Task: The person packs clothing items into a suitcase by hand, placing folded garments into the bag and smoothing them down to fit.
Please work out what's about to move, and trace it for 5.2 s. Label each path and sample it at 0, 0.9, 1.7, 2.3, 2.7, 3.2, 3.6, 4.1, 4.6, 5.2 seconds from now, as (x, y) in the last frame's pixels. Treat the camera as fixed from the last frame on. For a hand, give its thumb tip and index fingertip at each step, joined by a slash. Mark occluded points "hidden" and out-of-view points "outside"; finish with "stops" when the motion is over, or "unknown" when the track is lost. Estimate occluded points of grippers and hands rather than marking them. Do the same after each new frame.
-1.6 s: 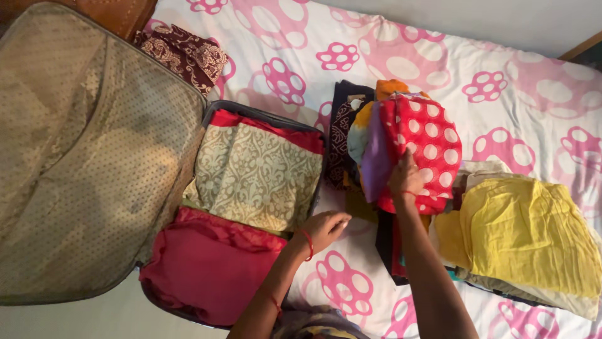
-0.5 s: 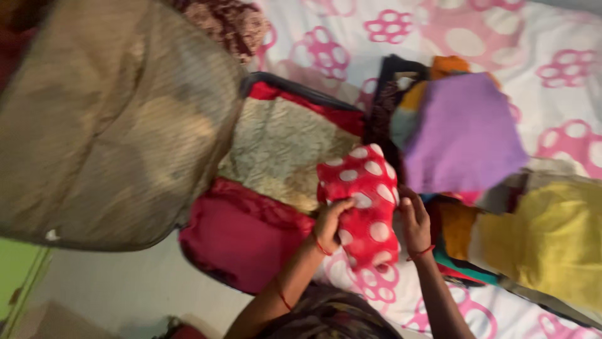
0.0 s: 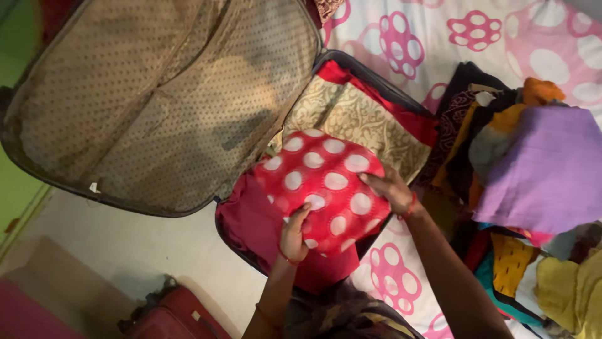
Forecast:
purple folded cloth: (544, 169) (544, 169) (544, 169) (544, 169) (569, 158) (554, 168) (541, 173) (545, 171) (601, 178) (476, 155)
left hand: (315, 226)/(310, 206) (319, 227)/(328, 228) (299, 199)/(285, 177) (410, 198)/(411, 170) (480, 193)/(475, 174) (505, 176)/(489, 171) (486, 191)/(488, 152) (483, 210)/(492, 179) (502, 179)/(481, 160) (362, 145)/(369, 139)
right hand: (363, 178)/(357, 170) (358, 177)/(353, 168) (335, 224)/(342, 198) (482, 176)/(533, 168) (563, 195)/(573, 180) (508, 196)/(515, 184) (535, 211)/(549, 222) (539, 194)/(535, 198) (585, 186)/(587, 178) (461, 187)/(457, 168)

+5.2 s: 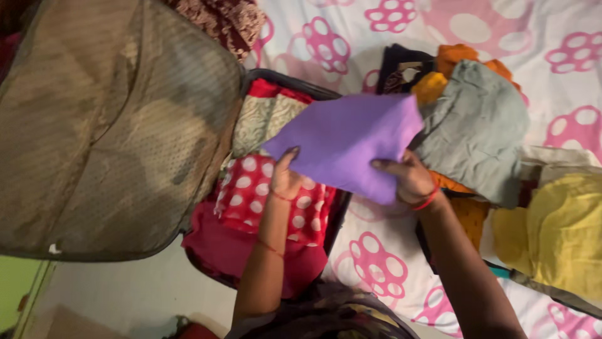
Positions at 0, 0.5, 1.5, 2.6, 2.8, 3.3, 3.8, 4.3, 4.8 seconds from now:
purple folded cloth: (348, 143) (273, 197) (262, 188) (313, 206) stops
light grey garment with yellow patch: (475, 132) (475, 132) (475, 132) (455, 128) (464, 125) (412, 127) (278, 166) (269, 186) (259, 186)
left hand: (294, 151)/(300, 144) (246, 203)/(243, 193) (281, 221)/(254, 196) (411, 176)/(399, 161) (419, 162)/(412, 153) (349, 135)/(360, 132) (243, 189)/(244, 180) (249, 209)/(244, 208) (293, 215)/(261, 190)
right hand: (377, 167)/(371, 151) (312, 221)/(307, 217) (292, 224)/(287, 196) (469, 153)/(464, 156) (484, 149)/(477, 143) (423, 169)/(419, 145) (320, 185)/(319, 175) (312, 206)/(321, 192) (297, 216)/(294, 192)

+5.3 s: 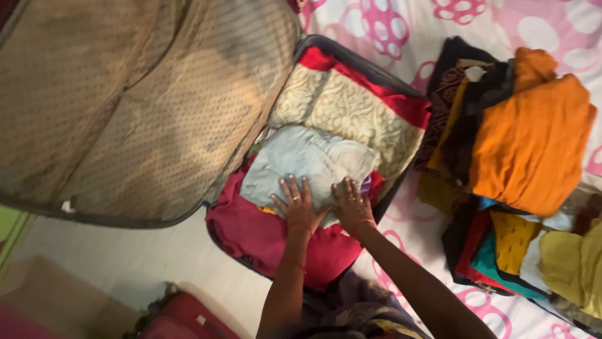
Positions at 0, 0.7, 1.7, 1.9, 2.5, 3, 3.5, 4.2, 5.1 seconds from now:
orange folded garment: (531, 137) (531, 137) (550, 146) (579, 150) (445, 133) (331, 108) (347, 127) (345, 122) (356, 104)
left hand: (332, 207)/(303, 177) (353, 196)/(328, 166) (456, 185)/(444, 173) (460, 178)/(457, 176) (379, 138)/(408, 124) (275, 133)/(302, 107) (316, 148)/(315, 145) (317, 99)/(311, 64) (319, 59)/(304, 49)
right hand: (334, 209)/(334, 185) (426, 198)/(423, 192) (571, 182)/(589, 175) outside (508, 133)/(512, 109) (376, 110)/(369, 90) (398, 142)/(406, 138) (360, 158)/(381, 132) (319, 121)/(336, 90)

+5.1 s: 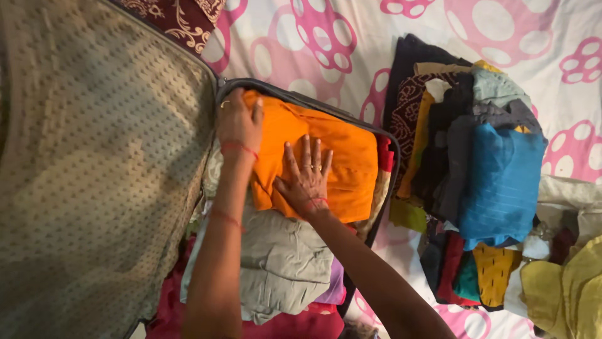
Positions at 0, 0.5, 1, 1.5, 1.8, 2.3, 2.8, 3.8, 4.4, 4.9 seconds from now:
orange folded garment: (315, 158) (302, 157) (301, 157) (308, 161) stops
blue folded garment: (502, 184) (502, 184) (502, 184) (502, 184) (502, 184) (502, 184) (502, 184) (475, 176) (444, 218) (280, 214)
left hand: (259, 104)/(236, 91) (291, 165)/(263, 135) (291, 165)/(265, 137) (297, 270)/(257, 231) (299, 266)/(270, 232) (301, 260)/(273, 229) (288, 254)/(264, 226) (462, 183)/(437, 165) (438, 234)/(425, 205) (274, 234)/(273, 222)
right hand: (275, 181)/(288, 143) (330, 169)/(345, 139) (325, 167)/(342, 139) (291, 202)/(294, 160) (267, 198)/(265, 158) (270, 196)/(267, 160) (325, 191)/(331, 167) (492, 190)/(491, 185) (472, 217)/(466, 197) (303, 224)/(297, 211)

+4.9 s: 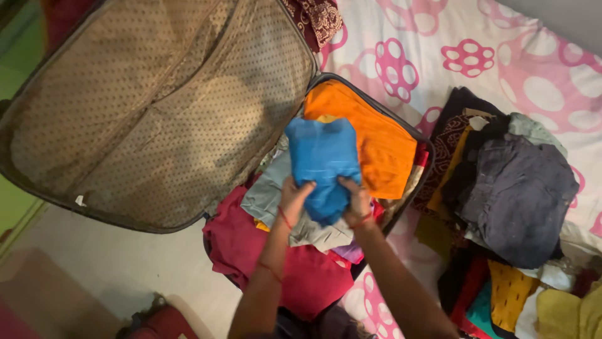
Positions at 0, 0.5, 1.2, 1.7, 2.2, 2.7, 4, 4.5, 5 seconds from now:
blue folded garment: (325, 165) (288, 158) (281, 166) (285, 162) (277, 163) stops
dark slate-grey garment: (522, 198) (522, 198) (522, 198) (522, 198) (522, 198) (522, 198) (499, 200) (495, 209) (461, 201)
left hand: (313, 184)/(314, 179) (269, 162)/(264, 150) (300, 198)/(279, 166) (293, 193)/(277, 168) (296, 189)/(275, 166) (396, 223)/(389, 188) (474, 215)/(476, 201) (455, 215)/(448, 199) (406, 194)/(431, 203)
right hand: (338, 177)/(336, 171) (288, 190)/(284, 184) (282, 173)/(282, 149) (282, 173)/(284, 148) (302, 177)/(308, 149) (456, 233)/(489, 222) (489, 257)/(514, 243) (533, 240)/(523, 233) (506, 229)/(491, 205)

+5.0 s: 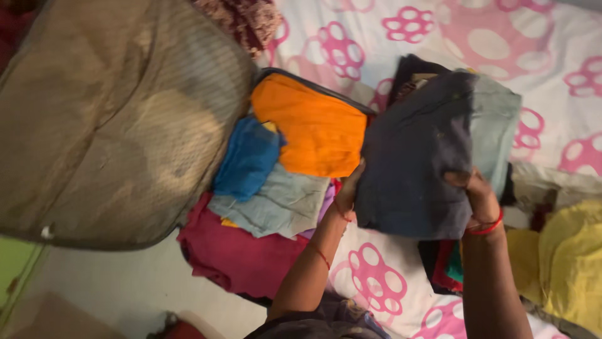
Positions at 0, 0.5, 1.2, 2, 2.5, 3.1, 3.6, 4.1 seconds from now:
dark slate-grey garment: (417, 160) (297, 183) (286, 178) (302, 185) (298, 183) (287, 201) stops
pale green folded trousers: (494, 127) (494, 127) (494, 127) (494, 127) (494, 127) (494, 127) (482, 156) (494, 175)
left hand: (363, 163)/(389, 167) (274, 210)/(267, 197) (276, 218)/(274, 211) (294, 215)/(269, 189) (300, 217)/(276, 188) (356, 203)/(349, 179) (410, 195)/(405, 186) (412, 167)/(424, 170)
right hand: (449, 177)/(436, 156) (330, 164)/(330, 152) (335, 169)/(340, 150) (310, 205)/(311, 174) (303, 217)/(302, 181) (480, 188)/(503, 182) (486, 185)/(494, 185) (511, 192)/(497, 182)

